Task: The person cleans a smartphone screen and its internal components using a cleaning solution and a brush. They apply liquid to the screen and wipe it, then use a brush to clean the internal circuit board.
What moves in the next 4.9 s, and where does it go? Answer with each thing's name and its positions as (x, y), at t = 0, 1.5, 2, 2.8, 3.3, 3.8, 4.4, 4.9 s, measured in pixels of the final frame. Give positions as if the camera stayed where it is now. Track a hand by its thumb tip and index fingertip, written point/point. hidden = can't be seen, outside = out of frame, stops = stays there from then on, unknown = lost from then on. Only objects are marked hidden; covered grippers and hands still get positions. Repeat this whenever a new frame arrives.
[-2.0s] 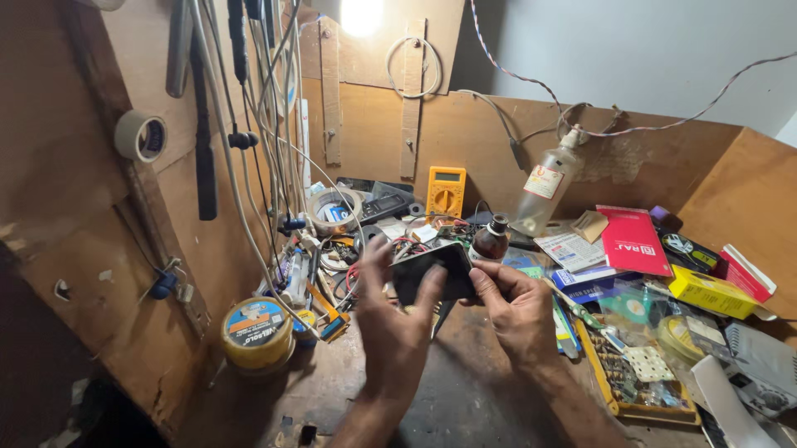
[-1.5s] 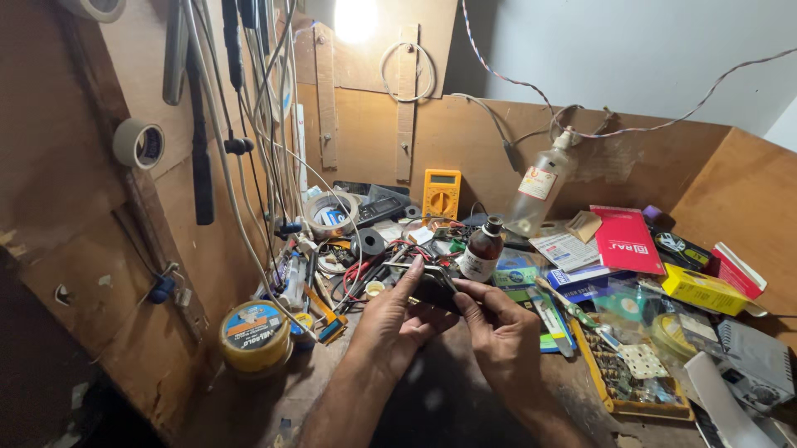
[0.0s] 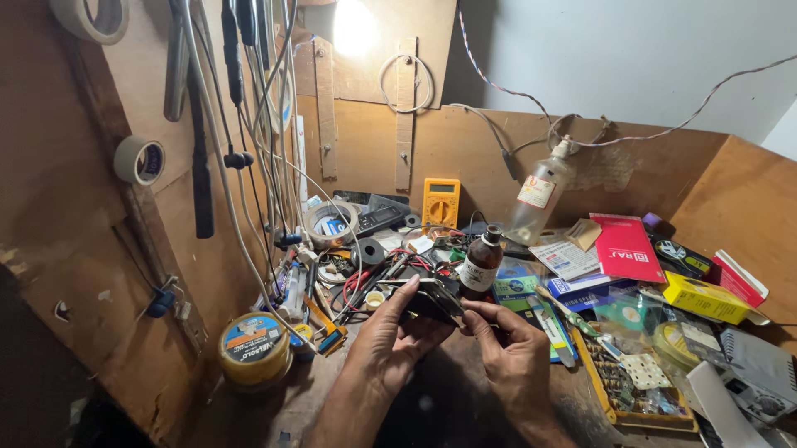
opened smartphone: (432, 300) (423, 290) (424, 294) (431, 296) (430, 299) (430, 294) (431, 284) (421, 281)
left hand: (411, 285)/(422, 291) (405, 306)/(415, 264) (413, 288)/(417, 280) (418, 278)/(420, 286) (426, 286)/(422, 286) (436, 287)/(420, 278) (413, 284)/(426, 263) (392, 276)/(418, 260)
right hand: (468, 318)/(465, 301) (443, 352)/(448, 315) (454, 331)/(453, 312) (465, 319)/(462, 302) (466, 322)/(462, 303) (466, 325)/(463, 309) (460, 333)/(462, 311) (468, 329)/(470, 317)

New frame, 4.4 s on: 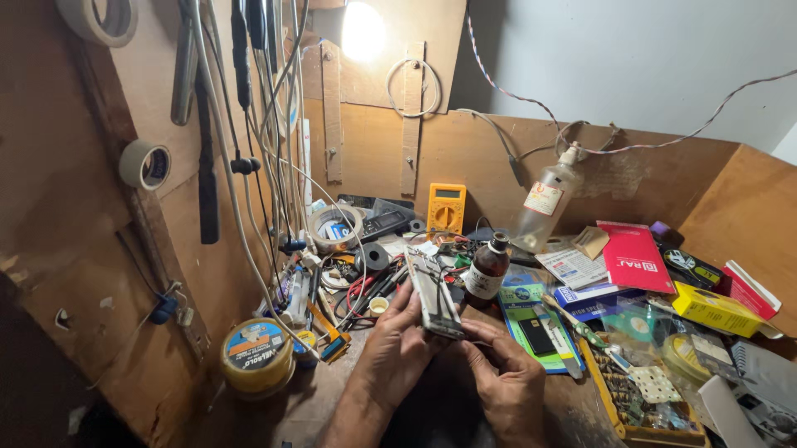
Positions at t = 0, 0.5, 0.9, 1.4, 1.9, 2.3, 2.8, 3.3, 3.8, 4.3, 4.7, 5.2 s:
opened smartphone: (433, 294) (423, 290) (412, 302) (414, 316) (432, 323) (433, 335) (438, 338) (439, 332) (450, 340) (454, 348) stops
white bottle cap: (379, 306) (379, 306) (379, 306) (379, 306) (379, 306) (379, 306) (379, 306) (379, 306) (379, 306) (443, 291) (496, 278) (496, 236)
thin blue-handled tool: hidden (492, 351) (494, 356) (494, 357) (494, 359) hidden hidden hidden hidden hidden (517, 353) hidden
left hand: (416, 294)/(429, 273) (394, 285)/(421, 268) (378, 288)/(416, 282) (404, 302)/(414, 309) (425, 315)/(409, 311) (410, 320)/(395, 316) (416, 314)/(401, 306) (432, 339)/(399, 321) (439, 346)/(420, 330) (376, 311)/(380, 297) (487, 267)/(483, 269) (505, 280)/(478, 232)
right hand: (463, 345)/(465, 323) (471, 341)/(473, 328) (476, 339)/(478, 331) (475, 344)/(476, 335) (473, 342)/(476, 333) (472, 342)/(475, 332) (479, 340)/(482, 330) (477, 343)/(482, 336) (479, 343)/(484, 334) (480, 339)/(485, 328) (493, 289)/(496, 267) (495, 242)/(493, 224)

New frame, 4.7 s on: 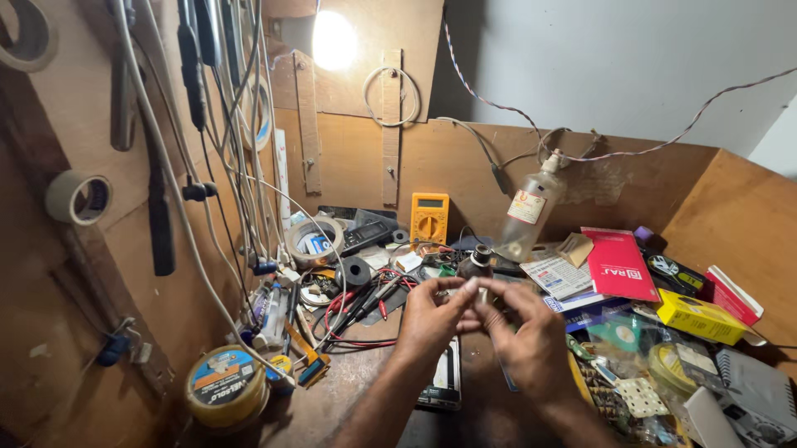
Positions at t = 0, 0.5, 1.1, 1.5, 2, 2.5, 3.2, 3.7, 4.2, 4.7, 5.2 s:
white bottle cap: (481, 295) (481, 249) (477, 251) (481, 245) (478, 246) (479, 244) (481, 245) (481, 255) stops
thin blue-handled tool: (504, 371) hidden hidden hidden hidden hidden hidden (574, 275) (568, 383) stops
left hand: (473, 280)/(469, 281) (492, 292)/(463, 243) (488, 291)/(470, 257) (487, 292)/(473, 268) (486, 288)/(471, 261) (488, 290)/(473, 258) (485, 290)/(471, 257) (475, 292)/(437, 253) (516, 365)/(509, 339) (526, 373)/(512, 319) (516, 369)/(498, 318)
right hand: (479, 304)/(481, 281) (481, 253)/(478, 235) (469, 246)/(494, 253) (461, 247)/(474, 228) (466, 250)/(496, 257) (468, 243)/(483, 239) (474, 246)/(486, 247) (554, 274)/(558, 269) (558, 369)/(565, 355) stops

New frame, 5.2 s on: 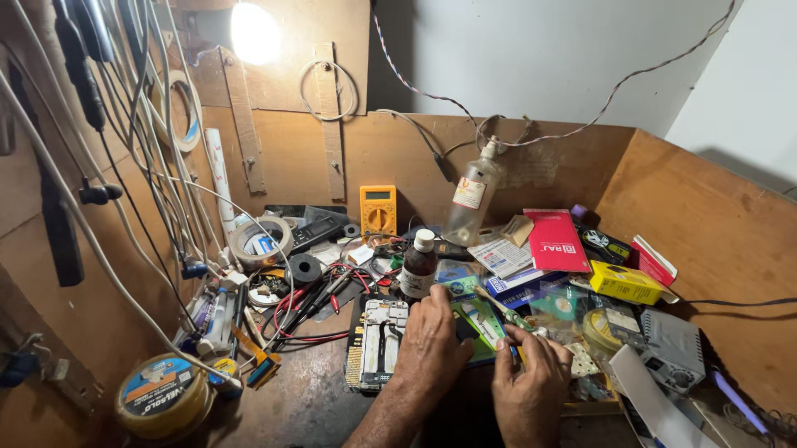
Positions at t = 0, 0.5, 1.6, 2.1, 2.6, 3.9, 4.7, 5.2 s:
round yellow Welsolo tub: (163, 397) (163, 397) (163, 397) (163, 397) (250, 377) (189, 360) stops
small tin with blue and yellow lid: (223, 376) (223, 376) (223, 376) (223, 376) hidden (278, 351) hidden hidden
left hand: (465, 346)/(445, 299) (473, 343)/(452, 293) (441, 330)/(436, 310) (230, 424)/(121, 396) (284, 406)/(198, 370) (309, 376)/(309, 337) (294, 377)/(290, 358) (307, 378)/(300, 348)
right hand: (501, 343)/(508, 332) (501, 347)/(510, 333) (484, 317)/(490, 294) (473, 318)/(488, 294) (468, 324)/(482, 308) (416, 370)/(430, 377) (431, 356)/(443, 370) (432, 353)/(444, 364)

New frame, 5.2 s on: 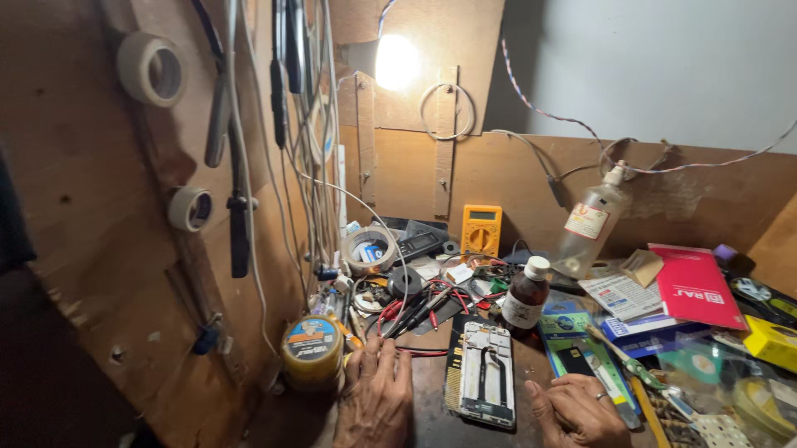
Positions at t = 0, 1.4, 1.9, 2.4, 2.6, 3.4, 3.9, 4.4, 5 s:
brown bottle with white label: (526, 297) (526, 297) (527, 293) (702, 237) (709, 243) (710, 249) (696, 238) stops
white bottle cap: (537, 266) (537, 266) (533, 268) (729, 203) (732, 210) (729, 220) (721, 210) stops
left hand: (400, 382)/(396, 351) (502, 403)/(448, 344) (496, 399)/(445, 351) (497, 397)/(445, 350) (496, 392)/(443, 350) (491, 392)/(443, 354) (491, 391)/(442, 352) (466, 364)/(439, 350) (495, 398)/(447, 351)
right hand: (531, 383)/(543, 398) (528, 327)/(565, 305) (505, 303)/(530, 284) (675, 238)/(720, 238) (683, 245)/(732, 244) (676, 264)/(732, 255) (643, 253)/(712, 229) (545, 305)/(553, 299) (501, 320)/(501, 314)

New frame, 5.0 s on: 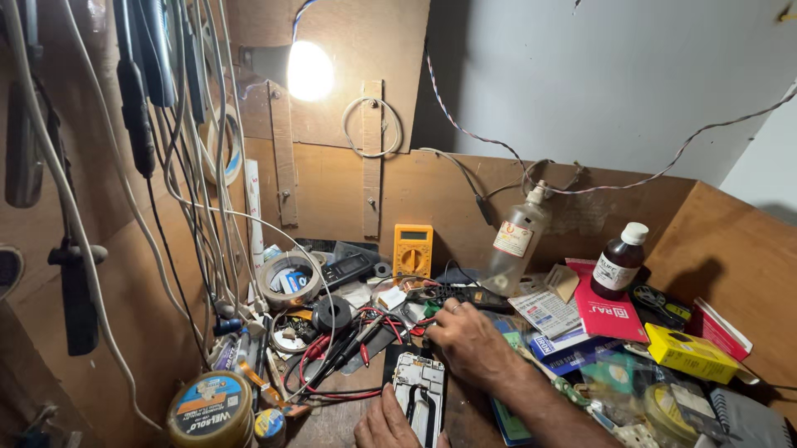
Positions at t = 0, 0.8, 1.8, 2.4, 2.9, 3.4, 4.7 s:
brown bottle with white label: (618, 264) (618, 264) (572, 296) (537, 331) (539, 330) (538, 320) (613, 264)
white bottle cap: (635, 233) hidden (600, 256) hidden hidden (552, 278) (628, 232)
left hand: (436, 428)/(384, 384) (436, 427)/(381, 382) (592, 339)/(549, 283) (537, 357)/(518, 324) (540, 361)/(519, 327) (558, 365)/(521, 306) (430, 387)/(407, 349)
right hand: (438, 347)/(438, 341) (613, 213)/(610, 211) (585, 261)/(587, 264) (546, 289)/(575, 282) (548, 285)/(556, 285) (535, 328)/(535, 308) (627, 247)/(671, 253)

